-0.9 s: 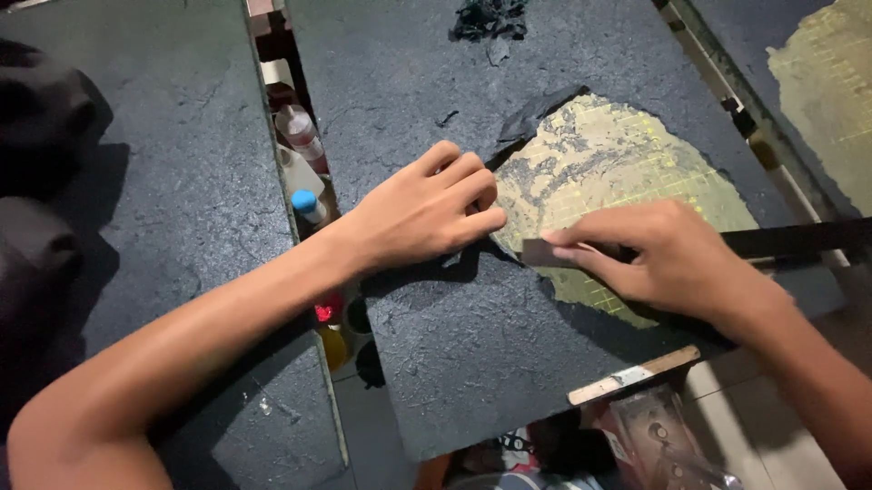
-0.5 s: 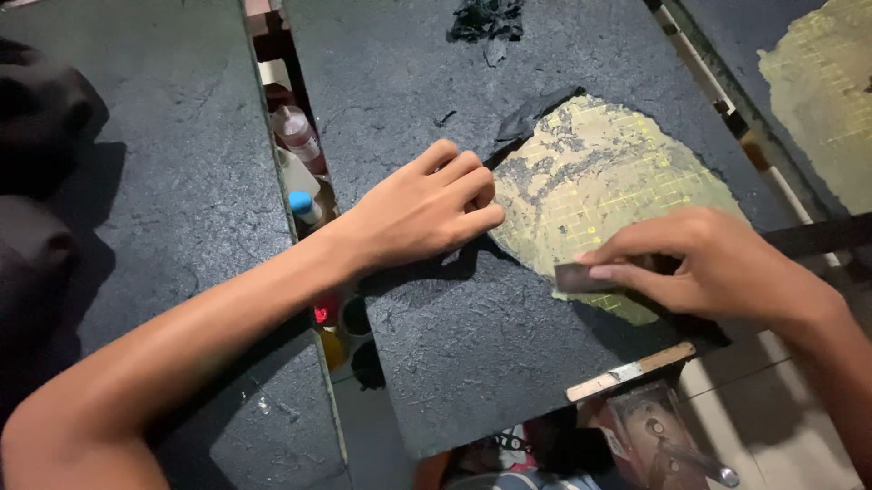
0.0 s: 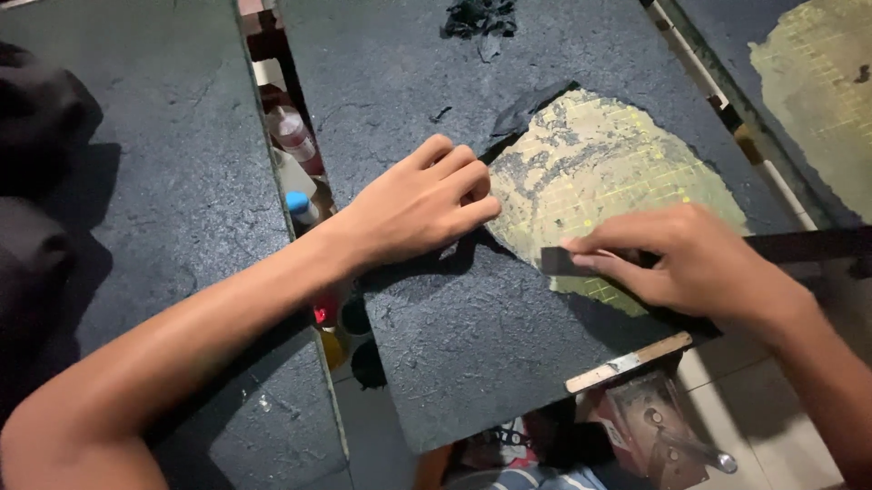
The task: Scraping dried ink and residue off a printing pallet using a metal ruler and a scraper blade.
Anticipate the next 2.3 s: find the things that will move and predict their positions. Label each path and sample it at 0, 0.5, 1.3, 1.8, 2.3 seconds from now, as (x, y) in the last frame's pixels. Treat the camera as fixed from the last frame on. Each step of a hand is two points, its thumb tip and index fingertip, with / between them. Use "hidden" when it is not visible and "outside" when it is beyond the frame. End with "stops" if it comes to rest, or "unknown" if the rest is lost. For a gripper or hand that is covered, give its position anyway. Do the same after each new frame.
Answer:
long metal ruler: (753, 249) (723, 123) (691, 162) (688, 240) (700, 165)
left hand: (472, 190)/(484, 200) (481, 188)/(480, 198) (483, 176)/(480, 197) stops
right hand: (581, 276)/(564, 255) (560, 255)/(559, 239) (554, 256)/(555, 252) (540, 266)/(557, 271) (534, 225)/(582, 244)

